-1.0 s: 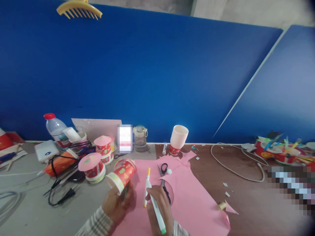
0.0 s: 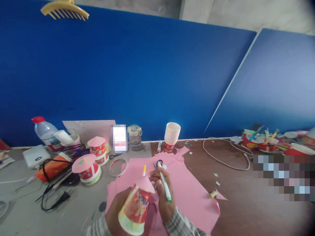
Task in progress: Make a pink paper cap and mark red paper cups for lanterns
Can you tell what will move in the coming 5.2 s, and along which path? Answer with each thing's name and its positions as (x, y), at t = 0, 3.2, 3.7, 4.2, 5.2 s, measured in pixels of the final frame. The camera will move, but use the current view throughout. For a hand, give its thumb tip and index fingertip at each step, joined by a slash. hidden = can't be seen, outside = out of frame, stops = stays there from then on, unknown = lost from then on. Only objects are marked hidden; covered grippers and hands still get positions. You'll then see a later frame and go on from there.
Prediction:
red paper cup lantern with pink cap: (137, 206) (85, 163) (84, 161) stops
white marker with green end: (165, 186) (149, 202) (150, 200) (154, 201) (148, 211)
green marker cap: hidden hidden (120, 190) (122, 185) (127, 177)
left hand: (138, 195)/(141, 200) (91, 170)/(81, 163) (124, 192)/(126, 183) unknown
right hand: (160, 180)/(158, 170) (138, 208)/(141, 187) (139, 205)/(142, 185) (147, 200)/(144, 188) (141, 216)/(135, 197)

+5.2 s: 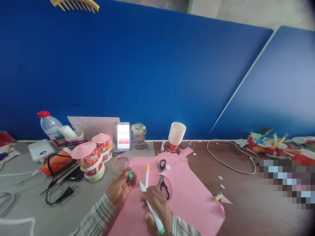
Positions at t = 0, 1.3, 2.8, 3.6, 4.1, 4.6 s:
white marker with green end: (153, 211) (151, 206) (150, 215) (148, 215) (147, 208) (149, 193)
green marker cap: (131, 175) (139, 177) (137, 187) (137, 189) (137, 181) (149, 172)
left hand: (129, 173)/(130, 169) (134, 180)/(136, 168) (135, 182)/(138, 181) (136, 181)/(140, 180) (129, 175)/(136, 169) (132, 181)/(129, 166)
right hand: (146, 215)/(140, 196) (142, 205)/(137, 192) (140, 213)/(134, 201) (140, 210)/(131, 205) (141, 207)/(133, 200) (145, 195)/(143, 183)

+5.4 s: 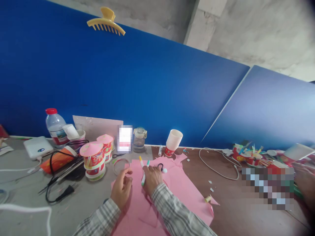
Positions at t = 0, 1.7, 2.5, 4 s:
white marker with green end: (145, 173) (144, 157) stops
green marker cap: (148, 163) (150, 154) stops
black-handled scissors: (159, 172) (156, 179) (174, 167) (171, 168)
large pink paper sheet: (172, 200) (164, 210) (161, 209) (161, 207)
left hand: (131, 179)/(132, 171) (161, 231)/(159, 229) (146, 201)/(149, 206) (155, 231)/(161, 195)
right hand: (145, 179)/(144, 172) (159, 191)/(157, 184) (180, 176)/(174, 171) (170, 170)/(169, 168)

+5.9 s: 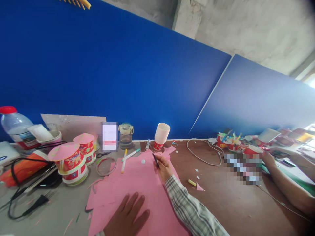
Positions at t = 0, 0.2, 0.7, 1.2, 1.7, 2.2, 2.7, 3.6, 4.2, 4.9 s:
black-handled scissors: (156, 159) (157, 157) (161, 163) stops
thin tape ring: (106, 167) (106, 167) (106, 167) (106, 167) (117, 163) (155, 189) (145, 200) (144, 204) stops
right hand: (154, 158)/(152, 156) (159, 161)/(158, 158) (164, 169)/(161, 165) (112, 178)/(108, 176) (124, 172)/(115, 172) (162, 201)/(151, 199) (151, 215)/(145, 215) (142, 226)/(138, 199) (142, 226)/(138, 203) (143, 226)/(138, 202)

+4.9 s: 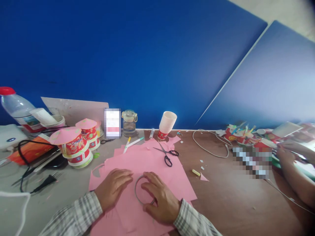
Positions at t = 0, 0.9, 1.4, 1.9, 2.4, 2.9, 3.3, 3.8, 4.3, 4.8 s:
left hand: (127, 183)/(134, 178) (135, 196)/(145, 192) (133, 198)/(144, 194) (139, 205)/(143, 192) (141, 206)/(147, 185) (142, 208)/(149, 187) (143, 208)/(150, 188) (142, 209)/(149, 189) (145, 211)/(151, 176) (129, 195)/(137, 179)
right hand: (145, 208)/(140, 187) (143, 209)/(143, 175) (156, 196)/(156, 169) (157, 188)/(154, 170) (161, 190)/(153, 176) (162, 189)/(153, 176) (161, 189)/(153, 176) (161, 189)/(154, 177) (148, 213)/(148, 174) (148, 215)/(145, 179)

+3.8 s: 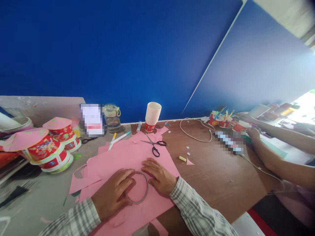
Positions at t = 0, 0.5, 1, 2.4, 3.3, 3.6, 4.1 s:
left hand: (130, 203)/(137, 182) (133, 204)/(136, 170) (116, 192)/(124, 175) (117, 192)/(124, 177) (117, 192)/(125, 175) (126, 210)/(135, 181) (130, 206)/(136, 175)
right hand: (149, 180)/(141, 170) (135, 206)/(133, 168) (135, 208)/(130, 173) (134, 210)/(131, 177) (135, 212)/(130, 178) (135, 210)/(135, 167) (138, 205)/(140, 162)

